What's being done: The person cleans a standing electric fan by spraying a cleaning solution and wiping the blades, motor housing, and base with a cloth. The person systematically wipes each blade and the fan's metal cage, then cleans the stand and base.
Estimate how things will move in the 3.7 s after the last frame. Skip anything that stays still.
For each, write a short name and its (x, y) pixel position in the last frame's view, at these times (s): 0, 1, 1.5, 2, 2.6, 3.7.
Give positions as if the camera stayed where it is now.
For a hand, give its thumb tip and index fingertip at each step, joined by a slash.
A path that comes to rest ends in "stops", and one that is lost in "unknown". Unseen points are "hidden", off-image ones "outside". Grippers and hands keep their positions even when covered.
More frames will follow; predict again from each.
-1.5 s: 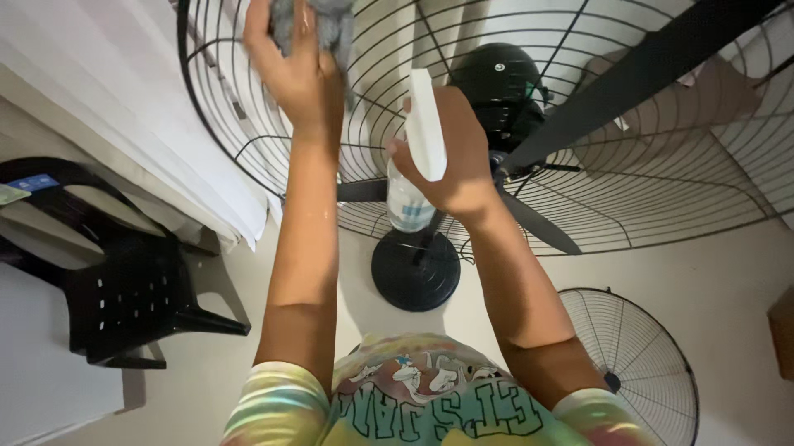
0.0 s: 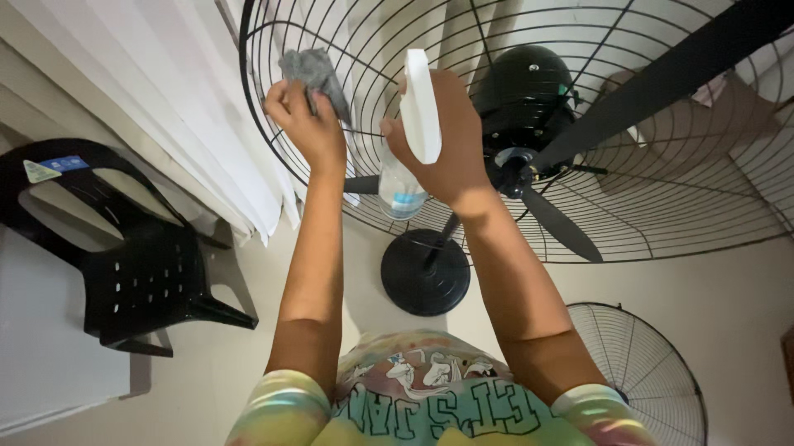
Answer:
gray cleaning cloth: (313, 77) (446, 140) (498, 130) (518, 137) (507, 155) (547, 168)
spray bottle with white trigger head: (412, 146) (490, 234) (521, 254) (541, 252) (549, 251) (574, 262)
left hand: (315, 90)/(301, 73) (447, 159)/(447, 146) (505, 154)/(515, 138) (517, 165)/(530, 150) (502, 169)/(505, 159) (532, 192)/(532, 188)
right hand: (385, 125)/(401, 86) (473, 227)/(488, 193) (505, 238)/(529, 210) (527, 235)/(550, 208) (535, 232)/(560, 206) (558, 249)/(584, 222)

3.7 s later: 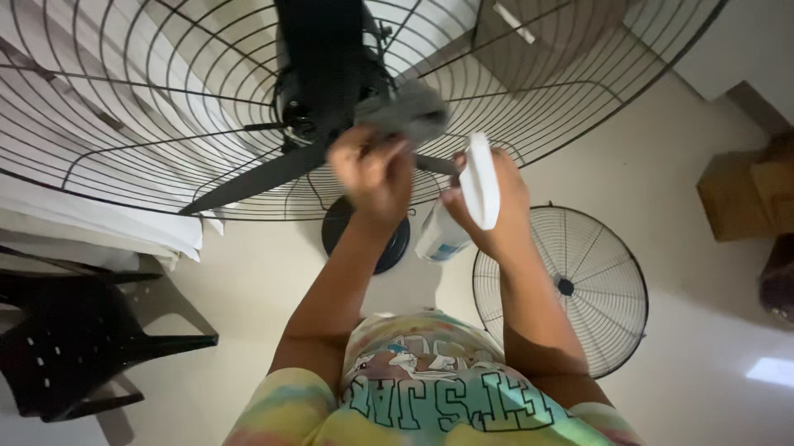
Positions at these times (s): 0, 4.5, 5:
gray cleaning cloth: (404, 114) hidden (573, 87)
spray bottle with white trigger head: (463, 204) (520, 193) (515, 198)
black three-blade fan propeller: (333, 142) (313, 162) (313, 162)
right hand: (445, 195)/(461, 160) (500, 174)/(528, 142) (497, 177)/(523, 148)

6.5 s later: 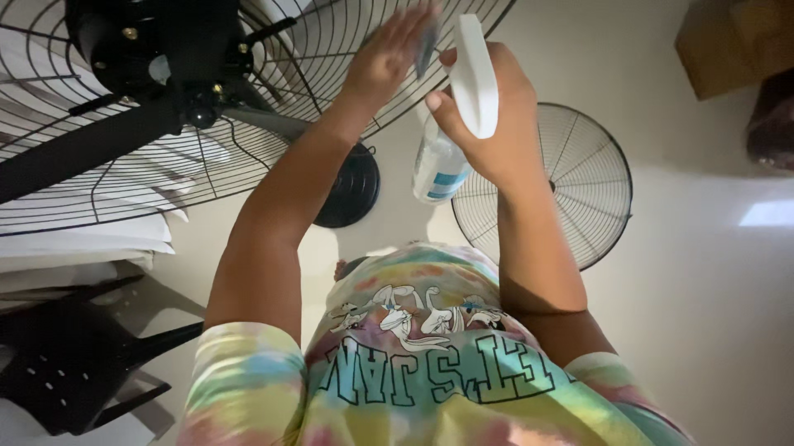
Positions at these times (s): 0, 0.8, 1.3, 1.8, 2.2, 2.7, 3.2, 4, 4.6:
gray cleaning cloth: (426, 45) (440, 29) (377, 114) (348, 78) (321, 89) (299, 133) (334, 112) (295, 117) (379, 35)
spray bottle with white trigger head: (457, 124) (477, 132) (469, 141) (376, 156) (362, 155) (368, 163) (365, 156) (377, 144) (430, 125)
black three-blade fan propeller: (198, 107) (230, 85) (207, 98) (181, 103) (216, 72) (282, 85) (294, 68) (283, 74) (283, 74)
left hand: (404, 47)/(422, 11) (416, 35)/(434, 9) (368, 116)/(378, 93) (348, 105)/(353, 76) (321, 114)/(314, 84) (311, 141)/(289, 128) (328, 110)/(319, 103) (300, 131)/(286, 114) (388, 72)/(376, 26)
right hand: (431, 101)/(450, 59) (453, 110)/(473, 73) (445, 123)/(462, 85) (351, 142)/(357, 109) (341, 142)/(346, 115) (341, 154)/(344, 128) (343, 151)/(346, 122) (358, 129)/(369, 98) (409, 107)/(424, 74)

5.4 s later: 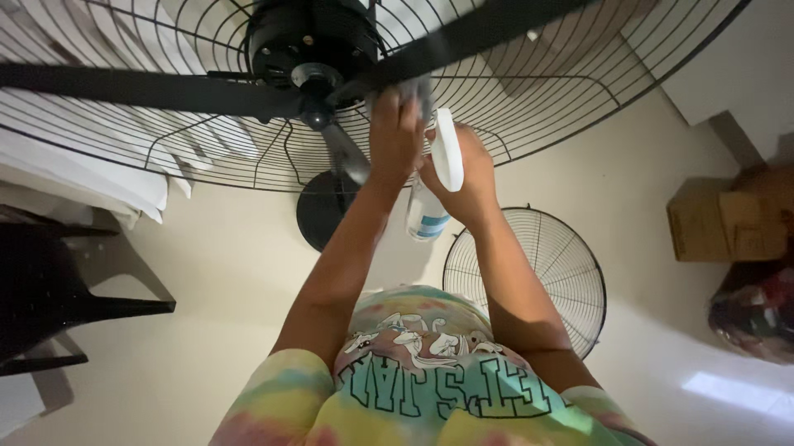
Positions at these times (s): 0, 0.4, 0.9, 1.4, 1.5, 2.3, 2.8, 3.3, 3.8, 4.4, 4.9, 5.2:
gray cleaning cloth: (412, 94) (407, 88) (398, 92) (336, 164) (312, 167) (291, 87) (280, 99) (258, 104) (284, 139) (246, 116) (295, 116) (279, 93)
spray bottle with white trigger head: (438, 182) (435, 183) (433, 181) (368, 196) (347, 201) (314, 204) (317, 193) (270, 187) (292, 210) (307, 201) stops
black three-blade fan propeller: (316, 107) (316, 107) (316, 107) (316, 107) (316, 107) (283, 137) (279, 135) (225, 123) stops
left hand: (418, 111)/(412, 88) (427, 102)/(409, 82) (409, 125)/(410, 102) (320, 158)/(325, 146) (285, 161)/(290, 151) (304, 119)/(303, 104) (278, 124)/(272, 109) (239, 128)/(234, 109) (273, 125)/(292, 120) (226, 112)/(224, 94) (313, 127)/(301, 115) (296, 110)/(284, 98)
right hand: (421, 164)/(431, 132) (414, 167)/(425, 135) (413, 165)/(422, 136) (350, 187)/(352, 157) (328, 194)/(329, 163) (300, 189)/(309, 157) (296, 172)/(310, 145) (246, 183)/(258, 145) (276, 207)/(282, 169) (290, 199)/(295, 164) (287, 195)/(293, 160) (289, 191)/(296, 158)

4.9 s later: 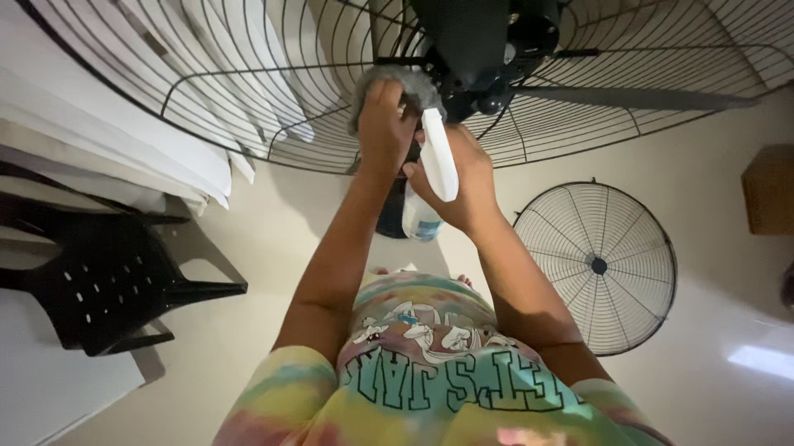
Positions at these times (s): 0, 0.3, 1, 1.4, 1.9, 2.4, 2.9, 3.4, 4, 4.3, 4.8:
gray cleaning cloth: (397, 87) (387, 61) (394, 66) (395, 75) (389, 66) (345, 124) (374, 138) (397, 165) (388, 146) (400, 136) (415, 130)
spray bottle with white trigger head: (431, 181) (433, 177) (438, 181) (444, 178) (440, 177) (436, 178) (431, 185) (443, 205) (418, 187) (426, 177) (432, 168)
left hand: (414, 98)/(404, 85) (401, 79)/(393, 67) (393, 73)/(383, 52) (391, 82)/(378, 62) (397, 80)/(388, 66) (323, 101)/(330, 95) (343, 125)/(359, 111) (368, 154)/(389, 139) (368, 137)/(386, 123) (383, 132)/(389, 114) (406, 139)/(409, 115)
right hand: (409, 171)/(422, 133) (413, 167)/(426, 131) (418, 167)/(433, 131) (423, 165)/(438, 130) (420, 166)/(434, 130) (417, 167)/(431, 133) (412, 179)/(424, 142) (420, 195)/(428, 163) (401, 180)/(416, 152) (409, 166)/(422, 139) (417, 158)/(425, 136)

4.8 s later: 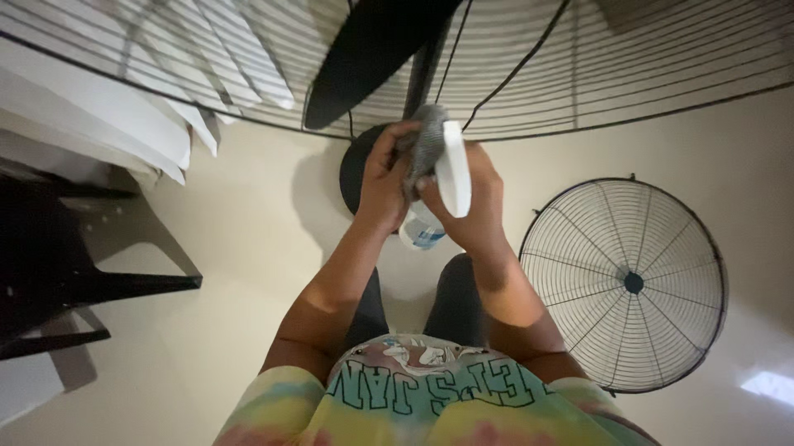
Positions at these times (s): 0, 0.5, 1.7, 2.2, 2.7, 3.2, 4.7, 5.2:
gray cleaning cloth: (424, 144) (430, 153) (392, 160) (402, 127) (436, 61) (428, 67) hidden (436, 52)
spray bottle with white trigger head: (440, 195) (449, 193) (437, 220) (429, 200) (425, 200) (437, 162) (434, 174) (436, 182)
left hand: (414, 152)/(419, 125) (422, 165)/(428, 137) (383, 158)/(379, 143) (404, 135)/(394, 112) (451, 71)/(410, 49) (444, 80)/(427, 58) (455, 47)/(440, 8) (451, 64)/(428, 29)
right hand: (424, 180)/(436, 156) (439, 183)/(451, 145) (421, 221)/(431, 193) (414, 194)/(426, 175) (407, 195)/(421, 171) (424, 155)/(432, 139) (424, 168)/(428, 144) (427, 176)/(436, 151)

